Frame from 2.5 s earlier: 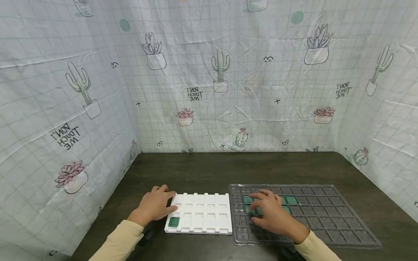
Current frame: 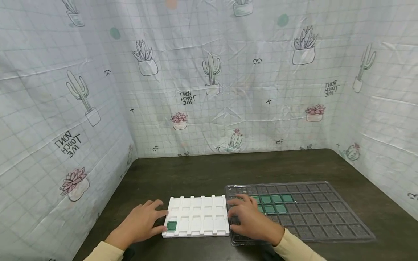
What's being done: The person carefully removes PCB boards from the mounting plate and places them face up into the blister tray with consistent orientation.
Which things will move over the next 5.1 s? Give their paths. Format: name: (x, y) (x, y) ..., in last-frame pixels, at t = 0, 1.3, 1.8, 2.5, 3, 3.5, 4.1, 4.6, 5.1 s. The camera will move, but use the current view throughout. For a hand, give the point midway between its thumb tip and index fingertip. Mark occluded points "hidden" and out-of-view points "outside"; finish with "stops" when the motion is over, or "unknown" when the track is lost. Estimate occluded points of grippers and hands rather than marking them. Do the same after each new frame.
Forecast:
small green square PCB board: (172, 225) (172, 225) (172, 225) (172, 225) (172, 225) (177, 222) (191, 218) (202, 217) (212, 218)
right hand: (231, 224) (196, 220) (182, 224) (175, 227) (174, 228) (179, 224) (194, 220) (205, 219) (216, 219)

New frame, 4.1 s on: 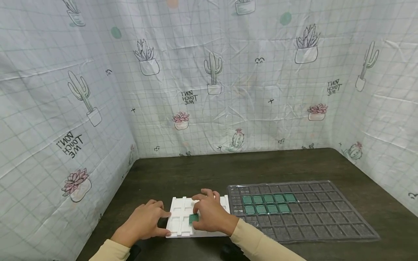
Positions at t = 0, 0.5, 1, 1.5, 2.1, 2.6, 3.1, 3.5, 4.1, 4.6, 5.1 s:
small green square PCB board: (194, 219) (205, 218) (216, 218) (227, 217) (238, 216) (244, 214) (258, 213) (268, 214) (277, 208) (283, 208) (283, 205)
left hand: (174, 226) (174, 226) (174, 226) (174, 226) (183, 220) (181, 224) stops
right hand: (197, 220) (208, 219) (219, 219) (229, 219) (239, 218) (245, 216) (259, 215) (270, 215) (280, 210) (286, 209) (286, 207)

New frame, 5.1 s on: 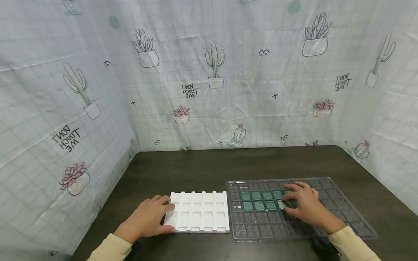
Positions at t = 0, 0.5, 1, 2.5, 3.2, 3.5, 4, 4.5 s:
small green square PCB board: (282, 205) (282, 203) (281, 203) (284, 202) (285, 204) (290, 203) (296, 204) hidden
right hand: (285, 207) (286, 204) (286, 205) (287, 202) (290, 200) (295, 199) (301, 201) unknown

